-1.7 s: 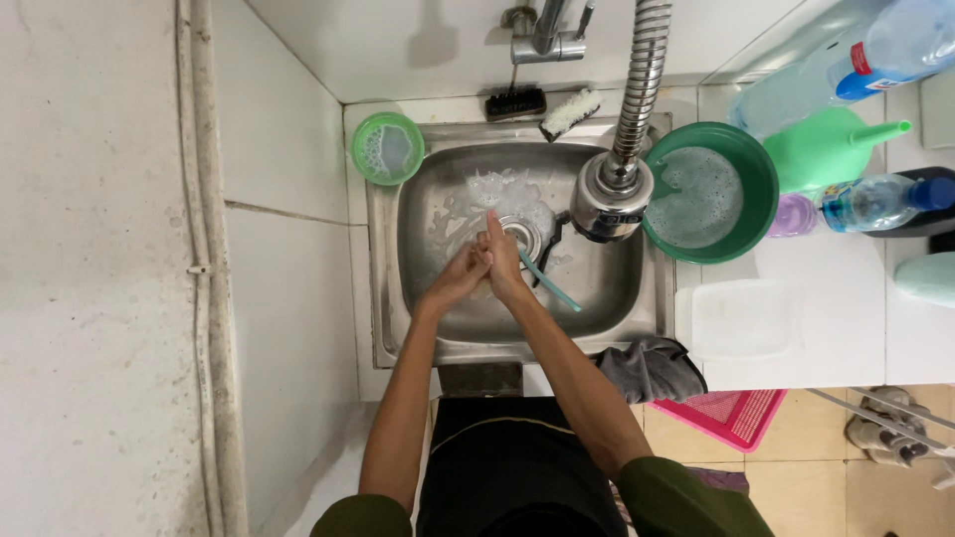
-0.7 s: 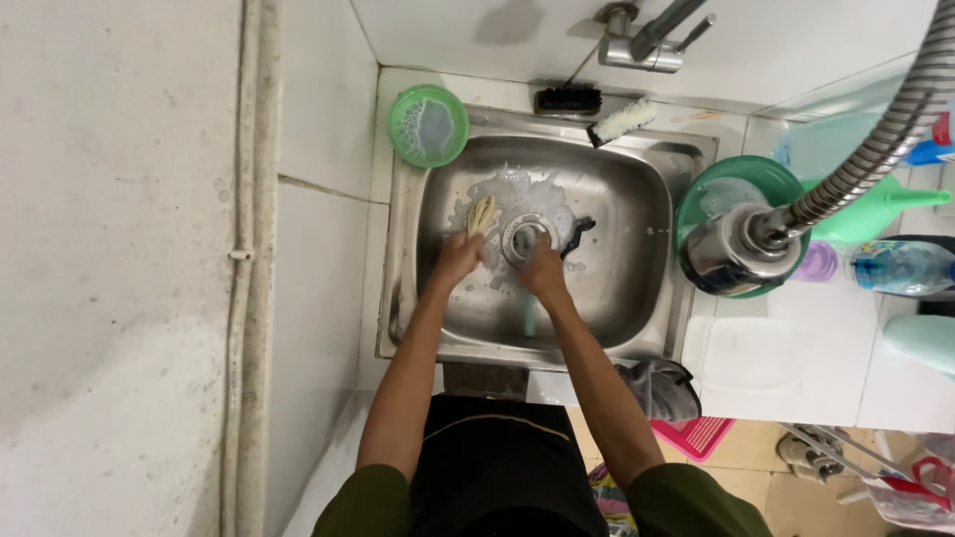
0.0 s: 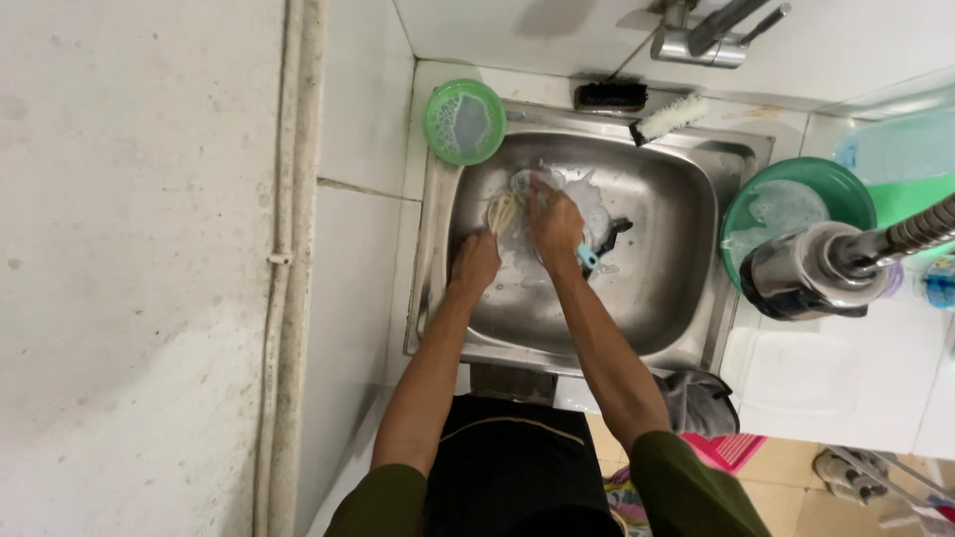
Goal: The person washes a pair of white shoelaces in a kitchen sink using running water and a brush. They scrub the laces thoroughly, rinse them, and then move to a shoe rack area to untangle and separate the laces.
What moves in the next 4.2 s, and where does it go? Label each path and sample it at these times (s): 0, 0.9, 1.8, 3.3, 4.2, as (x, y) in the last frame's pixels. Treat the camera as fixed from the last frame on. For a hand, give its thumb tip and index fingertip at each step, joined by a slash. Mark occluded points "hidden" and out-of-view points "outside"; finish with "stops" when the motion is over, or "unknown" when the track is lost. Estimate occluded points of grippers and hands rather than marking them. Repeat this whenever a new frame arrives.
white shoelaces: (500, 213) (535, 211) (530, 216) hidden (615, 282)
round metal sink strainer: (531, 186) (597, 225) (562, 239) (604, 296) (604, 296)
left hand: (503, 240)/(497, 255) (547, 247)/(513, 210) (515, 239)/(520, 223) (623, 253)/(619, 258) (603, 255)/(630, 259)
right hand: (520, 211)/(519, 197) (596, 224)/(586, 218) (564, 223)/(569, 196) (636, 288)/(627, 278) (614, 267)/(600, 259)

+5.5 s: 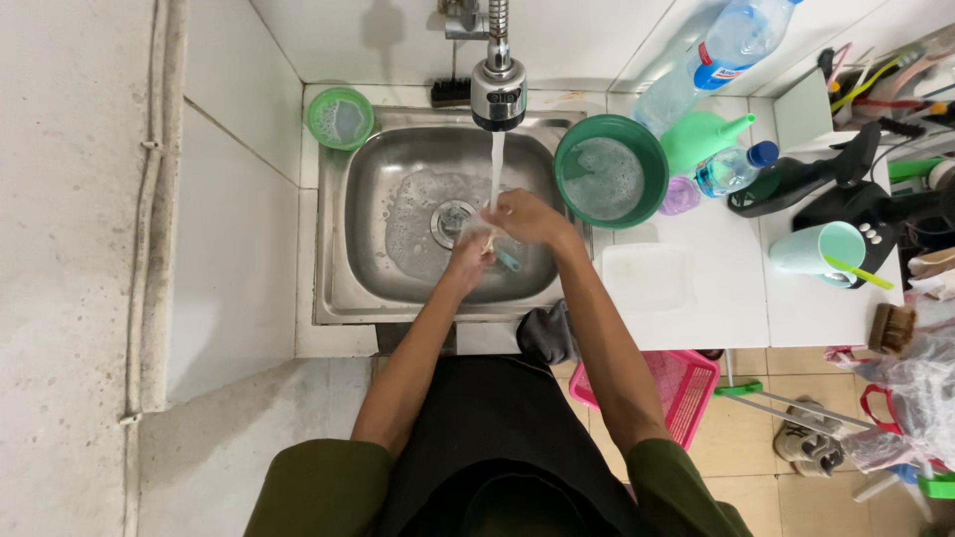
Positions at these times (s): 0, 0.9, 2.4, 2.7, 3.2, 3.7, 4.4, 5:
white shoelaces: (488, 242) (482, 218) hidden hidden (486, 235) hidden hidden hidden
left hand: (497, 218)/(497, 220) (492, 228)/(490, 242) (497, 208)/(500, 223) (492, 214)/(500, 227) (477, 216)/(493, 215) (505, 197)/(505, 218) (482, 196)/(498, 205) (476, 203)/(493, 215)
right hand: (478, 225)/(486, 230) (488, 203)/(478, 226) (500, 203)/(472, 210) (492, 212)/(478, 226) (465, 227)/(473, 230) (493, 208)/(465, 219) (463, 199)/(448, 206) (469, 202)/(455, 209)

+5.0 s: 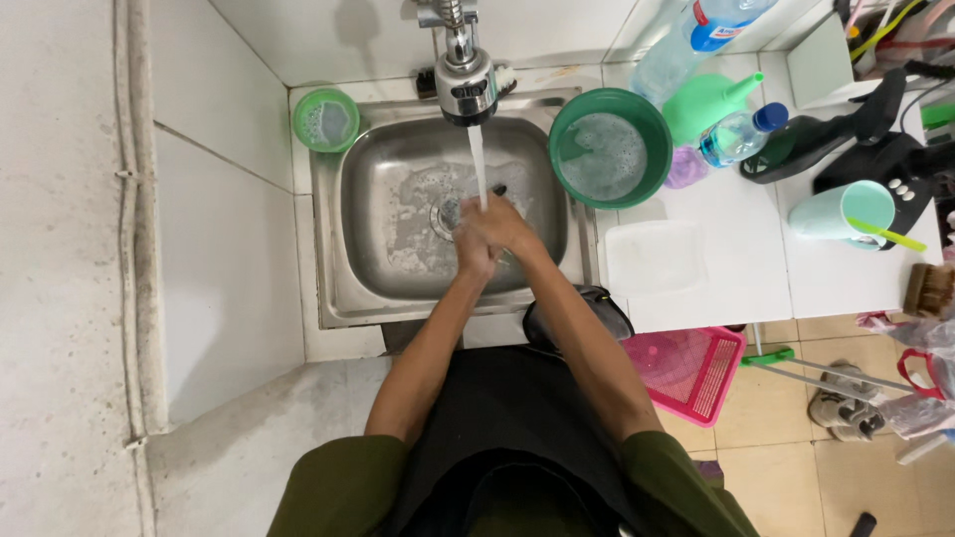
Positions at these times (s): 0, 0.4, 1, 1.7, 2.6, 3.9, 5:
left hand: (468, 200)/(486, 211) (478, 202)/(480, 179) (465, 198)/(480, 186) (488, 213)/(505, 197) (457, 199)/(472, 199) (459, 212)/(478, 202) (456, 199)/(472, 179)
right hand: (458, 202)/(446, 209) (479, 202)/(469, 193) (456, 194)/(454, 209) (468, 204)/(465, 212) (490, 196)/(484, 188) (448, 225)/(447, 237) (456, 198)/(460, 210)

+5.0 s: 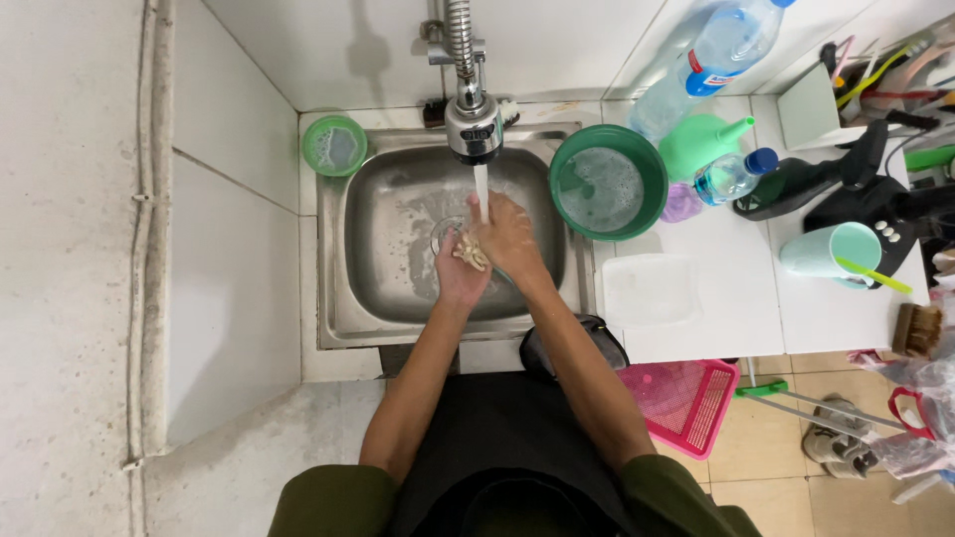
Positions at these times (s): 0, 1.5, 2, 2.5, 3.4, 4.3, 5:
white shoelaces: (472, 252) hidden (494, 250) (488, 255) (476, 263) (456, 205) hidden
left hand: (460, 221)/(477, 202) (455, 229)/(464, 236) (483, 230)/(503, 230) (479, 207)/(483, 218) (468, 243)/(480, 231) (451, 176)/(472, 175) (449, 110)/(477, 115)
right hand: (461, 220)/(464, 232) (446, 244)/(438, 259) (438, 100)/(444, 124) (470, 152)/(481, 137) (462, 245)/(467, 262) (459, 57)/(455, 67) (465, 118)/(461, 127)

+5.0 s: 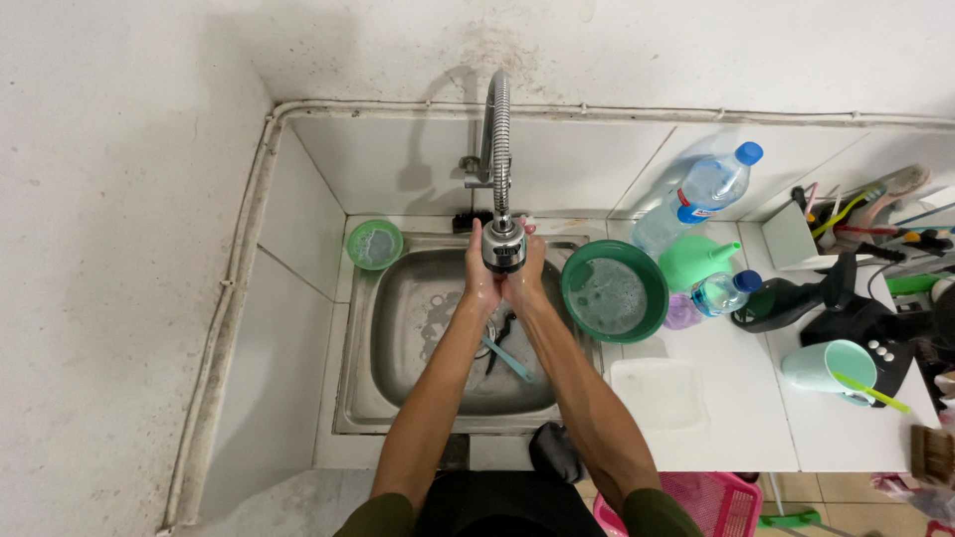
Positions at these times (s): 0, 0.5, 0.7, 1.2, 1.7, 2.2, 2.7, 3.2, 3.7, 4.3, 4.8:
white shoelaces: hidden hidden hidden hidden (627, 410) outside outside outside outside outside outside
left hand: (490, 220)/(511, 225) (520, 297)/(536, 304) (526, 301)/(543, 307) (515, 328)/(544, 332) (612, 382)/(624, 374) outside outside outside outside outside outside
right hand: (504, 228)/(499, 234) (507, 297)/(502, 311) (510, 313)/(506, 333) (541, 335)/(533, 372) (657, 393)/(634, 416) outside outside outside outside outside outside

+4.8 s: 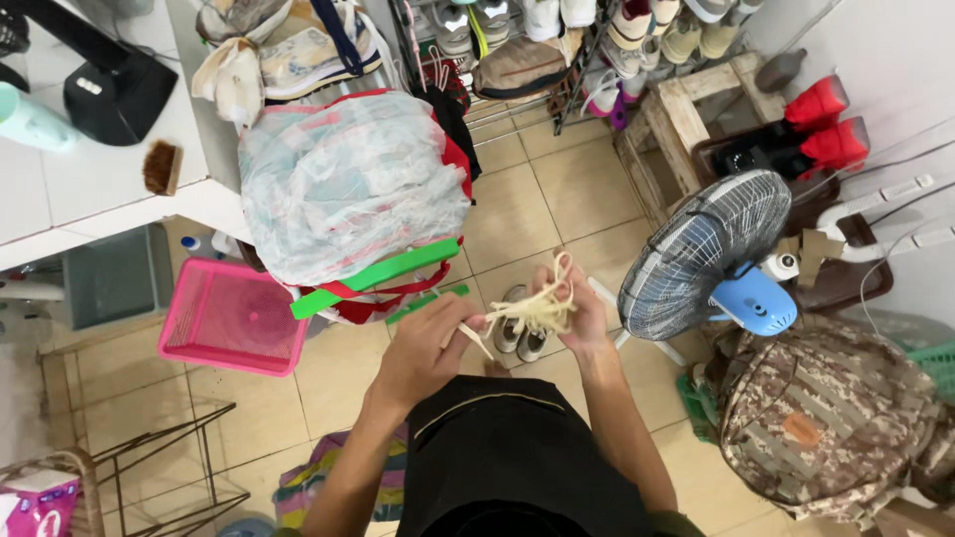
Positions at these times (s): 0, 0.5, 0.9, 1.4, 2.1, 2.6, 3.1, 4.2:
white shoelaces: (540, 306) (543, 300) (561, 281) (571, 245) (551, 206) (624, 175) (614, 136) outside
left hand: (491, 331)/(485, 335) (530, 240)/(524, 258) (573, 228)/(557, 247) (504, 360)/(498, 362) (534, 248)/(526, 238) (552, 206)/(546, 197) (619, 86)/(619, 101) outside
right hand: (562, 296)/(556, 270) (536, 322)/(531, 282) (563, 292)/(546, 284) (584, 250)/(566, 244) (552, 191)/(558, 213) (640, 197)/(629, 167) (612, 159)/(606, 163) outside

